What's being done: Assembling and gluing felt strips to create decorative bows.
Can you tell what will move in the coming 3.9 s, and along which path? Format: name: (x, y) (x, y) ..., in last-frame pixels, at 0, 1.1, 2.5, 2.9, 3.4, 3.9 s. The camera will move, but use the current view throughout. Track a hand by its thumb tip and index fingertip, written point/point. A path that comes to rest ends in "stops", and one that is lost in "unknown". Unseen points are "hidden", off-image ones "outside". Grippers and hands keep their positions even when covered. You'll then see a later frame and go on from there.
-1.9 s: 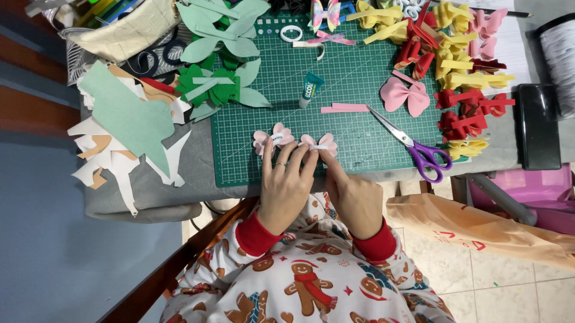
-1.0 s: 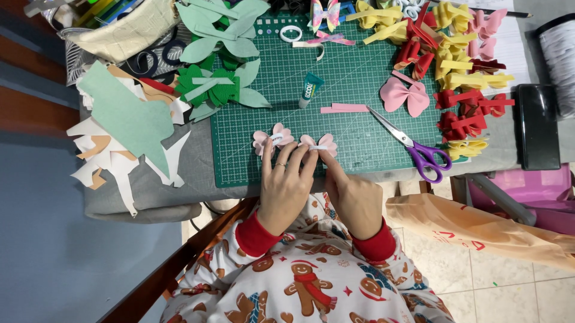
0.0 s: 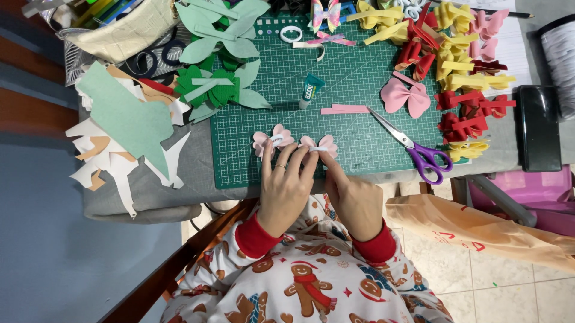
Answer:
right hand: (330, 174)/(324, 152) (330, 174)/(323, 152) (330, 173)/(322, 152) (333, 170)/(324, 150) (333, 170)/(322, 148) (326, 159)/(319, 142)

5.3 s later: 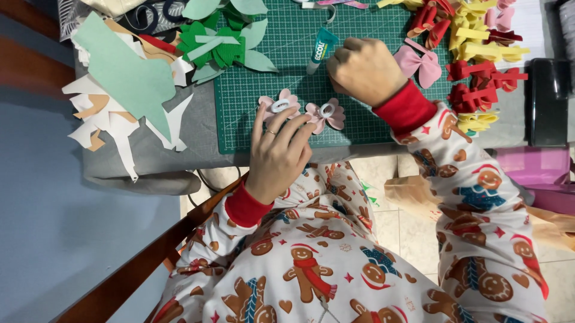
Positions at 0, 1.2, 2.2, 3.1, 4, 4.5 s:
teal glue tube: (321, 49) (321, 49) (417, 41) (417, 63) (434, 96) (429, 101)
pink felt strip: hidden hidden (331, 96) (351, 118) (354, 123) (354, 123)
left hand: (304, 138)/(310, 125) (296, 53)/(300, 46) (330, 79)/(333, 67) (344, 105)/(347, 97) (348, 110)/(351, 104) (350, 111)/(349, 106)
right hand: (335, 74)/(345, 69) (327, 35)/(333, 14) (459, 36)/(443, 25) (445, 55)/(427, 39) (466, 97)/(459, 92) (449, 104)/(455, 99)

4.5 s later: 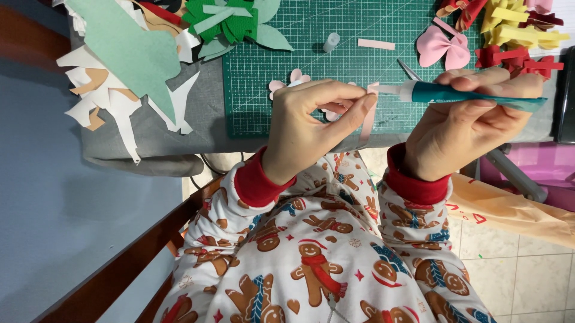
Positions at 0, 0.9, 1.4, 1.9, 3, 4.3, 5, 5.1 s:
teal glue tube: (463, 94) (462, 97) (475, 104) (460, 98) (348, 26) stops
pale pink scalloped felt bow with white elastic: (289, 83) (289, 83) (289, 83) (289, 83) (289, 83) (314, 106) (350, 115) (350, 114)
pink felt strip: (369, 114) (370, 110) (368, 110) (364, 109) (315, 101) (364, 91) (369, 83) (371, 79)
left hand: (369, 101)/(369, 95) (372, 103)/(368, 95) (368, 101)/(368, 98) (364, 101)/(364, 96) (309, 96)/(308, 91) (317, 113)/(309, 100) (331, 123)/(343, 118) (330, 121)/(342, 118)
right hand: (483, 99)/(488, 93) (480, 104)/(487, 95) (498, 114)/(503, 101) (476, 108)/(488, 94) (353, 31)/(372, 4) (361, 103)/(365, 89) (355, 99)/(368, 75) (356, 99)/(369, 76)

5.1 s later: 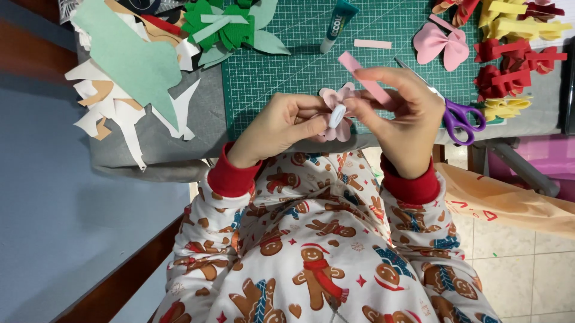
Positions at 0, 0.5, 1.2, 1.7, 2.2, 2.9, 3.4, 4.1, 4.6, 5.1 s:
pale pink scalloped felt bow with white elastic: (338, 113) (345, 112) (351, 110) (355, 109) (356, 109) (352, 106) (348, 105) (343, 105) (348, 108) (357, 106)
pink felt strip: (364, 77) (391, 124) (377, 127) (382, 128) (381, 129) (380, 123) (378, 115) (373, 112) (371, 108) (349, 75)
left hand: (325, 121)/(338, 117) (331, 123)/(344, 112) (336, 120)/(347, 111) (345, 123)/(356, 110) (344, 124)/(355, 108) (342, 115)/(350, 105) (340, 110)/(347, 100) (335, 112)/(342, 100) (338, 113)/(347, 98) (346, 112)/(338, 92)
right hand: (350, 97)/(361, 74) (386, 124)/(397, 124) (360, 123)/(390, 107) (362, 121)/(391, 112) (361, 121)/(389, 115) (362, 117)/(390, 110) (360, 115)/(383, 100) (354, 110)/(379, 110) (351, 112)/(367, 97) (358, 112)/(360, 107)

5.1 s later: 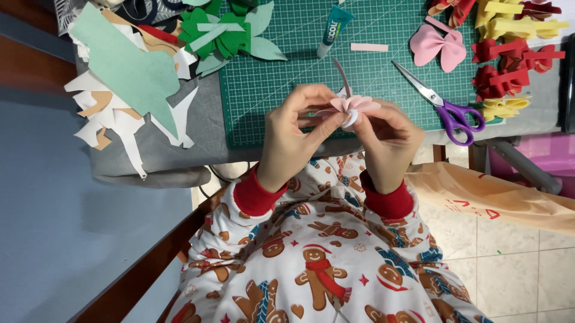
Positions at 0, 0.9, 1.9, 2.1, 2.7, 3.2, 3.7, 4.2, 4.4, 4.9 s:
pale pink scalloped felt bow with white elastic: (351, 109) (359, 117) (361, 122) (363, 122) (365, 123) (370, 116) (378, 115) (378, 116) (383, 118) (389, 109)
pink felt strip: (343, 79) (328, 87) (332, 105) (335, 103) (330, 127) (338, 138) (349, 150) (343, 146) (352, 149) (376, 146)
left hand: (342, 115)/(333, 96) (347, 121)/(347, 112) (352, 130)/(347, 117) (352, 130)/(346, 116) (354, 127)/(349, 115) (353, 122)/(352, 117) (357, 131)/(362, 115) (366, 133)/(359, 123) (367, 136)/(365, 127) (368, 144)/(373, 117)
right hand: (353, 115)/(356, 110) (353, 122)/(357, 116) (355, 131)/(359, 119) (354, 132)/(357, 118) (357, 128)/(367, 115) (368, 122)/(387, 109) (375, 117)/(396, 104) (374, 118)/(396, 110) (377, 121)/(401, 113) (384, 122)/(399, 122)

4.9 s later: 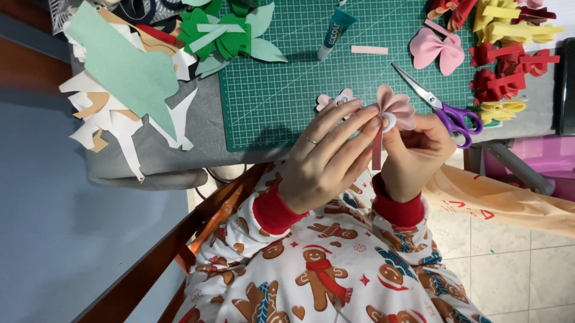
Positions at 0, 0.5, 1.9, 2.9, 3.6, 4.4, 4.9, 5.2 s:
pale pink scalloped felt bow with white elastic: (391, 111) (385, 97) (366, 106) (352, 115) (353, 107) (364, 102) (378, 99) (379, 99)
pink felt strip: (377, 148) (380, 129) (393, 118) (381, 125) (384, 111) (393, 117) (413, 112) (416, 110)
purple-handled scissors: (440, 108) (440, 108) (440, 108) (447, 111) (385, 180) (392, 167) (385, 152) (382, 150)
left hand: (370, 145)/(375, 119) (365, 152)/(368, 107) (357, 122)/(360, 115) (352, 122)/(357, 122) (354, 114)/(358, 108) (364, 120)/(370, 111) (377, 120)/(378, 115) (379, 118)/(380, 114)
right hand: (386, 124)/(400, 123) (377, 141)/(395, 107) (372, 120)/(401, 97) (467, 138)/(475, 118) (365, 211)/(398, 194) (371, 192)/(410, 180) (359, 181)/(381, 152) (354, 182)/(368, 160)

